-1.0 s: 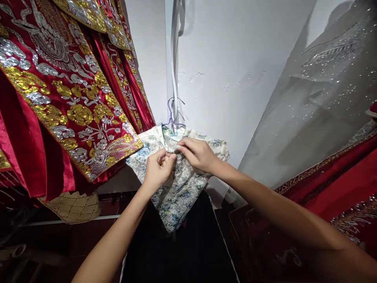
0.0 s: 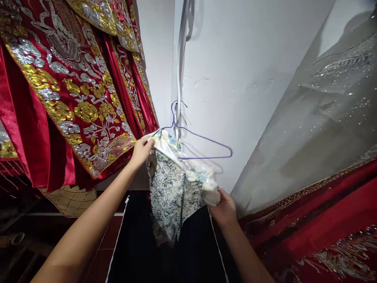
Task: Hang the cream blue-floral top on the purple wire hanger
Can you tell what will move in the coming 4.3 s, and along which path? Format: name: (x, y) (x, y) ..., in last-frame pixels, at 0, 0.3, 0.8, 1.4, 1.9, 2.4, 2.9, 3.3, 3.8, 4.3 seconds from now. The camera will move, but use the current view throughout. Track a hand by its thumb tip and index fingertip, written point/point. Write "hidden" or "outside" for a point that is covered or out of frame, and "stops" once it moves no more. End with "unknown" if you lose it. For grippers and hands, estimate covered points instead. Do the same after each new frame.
cream blue-floral top: (174, 185) (161, 197) (177, 238) (181, 242) (165, 200) (173, 197) (164, 192) (173, 187) (185, 177) (176, 179)
purple wire hanger: (186, 140) (186, 140) (186, 140) (186, 140) (186, 140) (186, 140) (183, 140) (180, 133) (177, 127) (174, 129)
left hand: (155, 140)/(151, 146) (138, 157)/(135, 163) (188, 217)/(181, 228) (176, 205)/(182, 204) (153, 199)/(146, 208) (144, 174)/(142, 178) (143, 147)/(144, 138) (149, 142)/(157, 137) (147, 137)/(147, 137) (143, 137)/(144, 132)
right hand: (214, 187)/(214, 193) (196, 187)/(192, 186) (171, 181)/(167, 208) (175, 235)/(175, 233) (187, 157)/(182, 150) (198, 161)/(194, 164) (185, 172)/(185, 172) (211, 156)/(220, 133) (226, 140)/(220, 143) (227, 149)/(213, 149)

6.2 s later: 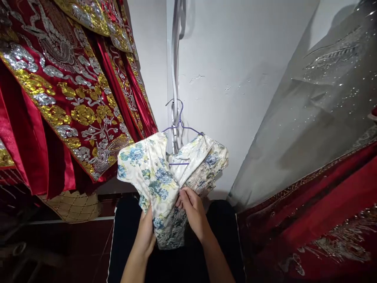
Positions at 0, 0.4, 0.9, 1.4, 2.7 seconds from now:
cream blue-floral top: (168, 185) (168, 186) (176, 174) (181, 185) (188, 224)
left hand: (152, 200)/(150, 197) (145, 205)/(128, 200) (184, 204)/(181, 212) (176, 159)/(176, 144) (189, 194)/(195, 199)
right hand: (182, 191)/(179, 201) (180, 192)/(182, 208) (188, 174)/(187, 182) (183, 153)/(182, 160) (200, 187)/(176, 190)

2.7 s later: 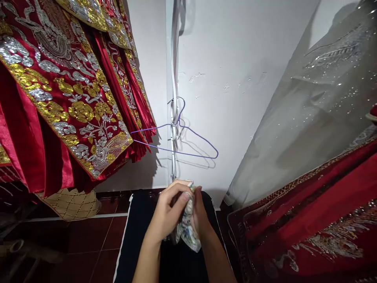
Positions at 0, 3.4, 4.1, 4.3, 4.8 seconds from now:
cream blue-floral top: (187, 222) (193, 173) (170, 220) (167, 212) (180, 173)
purple wire hanger: (176, 138) (193, 115) (168, 196) (150, 176) (177, 138)
left hand: (188, 193)/(193, 198) (156, 125)/(159, 123) (153, 198)/(154, 202) (138, 163)/(140, 166) (175, 168)/(176, 163)
right hand: (199, 186)/(175, 189) (259, 134)/(249, 133) (192, 183)/(186, 171) (199, 176)/(198, 186) (232, 124)/(226, 128)

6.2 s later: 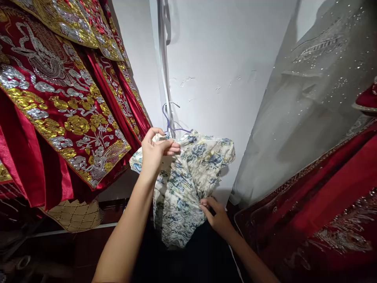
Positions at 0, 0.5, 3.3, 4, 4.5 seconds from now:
cream blue-floral top: (181, 185) (183, 185) (170, 210) (173, 204) (180, 187)
purple wire hanger: (172, 132) (172, 132) (172, 132) (178, 146) (170, 139)
left hand: (175, 141)/(165, 139) (178, 156)/(169, 149) unknown
right hand: (200, 208)/(200, 209) (180, 150)/(178, 153) (189, 163)/(184, 164) (200, 174)/(191, 165) (217, 147)/(219, 147)

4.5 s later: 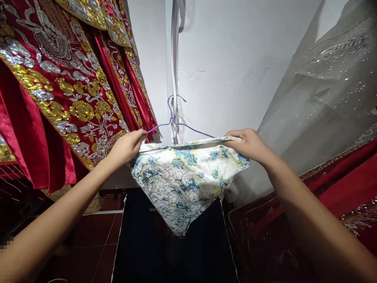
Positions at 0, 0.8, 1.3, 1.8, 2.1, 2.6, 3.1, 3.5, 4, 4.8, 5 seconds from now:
cream blue-floral top: (181, 181) (178, 174) (161, 216) (171, 178) (168, 172) (167, 175) (166, 175) (164, 175) (163, 176) (176, 167) (173, 172)
purple wire hanger: (176, 132) (172, 125) (141, 147) (189, 131) (169, 131) (175, 136) stops
left hand: (147, 139)/(148, 139) (158, 129)/(156, 130) (152, 132)/(157, 137) (139, 150)/(151, 153) (151, 165)/(149, 160) (154, 187)/(155, 183) (163, 194)/(161, 185) (162, 195)/(165, 187) (158, 191)/(165, 188) (180, 202)/(178, 207) (178, 207)/(178, 213)
right hand: (222, 143)/(223, 145) (235, 123)/(218, 126) (179, 182)/(180, 150) (202, 156)/(214, 133) (193, 156)/(199, 129) (169, 193)/(170, 204) (174, 192)/(172, 192) (172, 195)/(169, 196) (172, 196)/(172, 202) (184, 177)/(183, 185) (190, 140)/(188, 145)

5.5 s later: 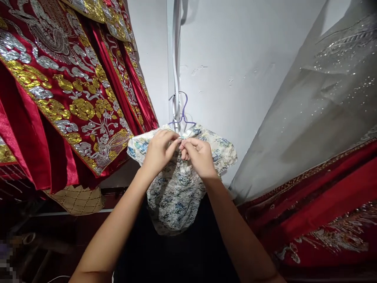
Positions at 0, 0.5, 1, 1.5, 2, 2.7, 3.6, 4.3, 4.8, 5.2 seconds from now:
cream blue-floral top: (177, 179) (180, 168) (185, 188) (183, 215) (183, 233) (165, 201) (180, 182) (182, 181) (185, 176) (188, 173)
purple wire hanger: (182, 124) (182, 124) (182, 124) (182, 124) (182, 124) (182, 124) (191, 134) (180, 131) (177, 128) (180, 123)
right hand: (183, 144)/(181, 150) (185, 187)/(186, 198) (175, 207)/(178, 217) (192, 182)/(183, 185) unknown

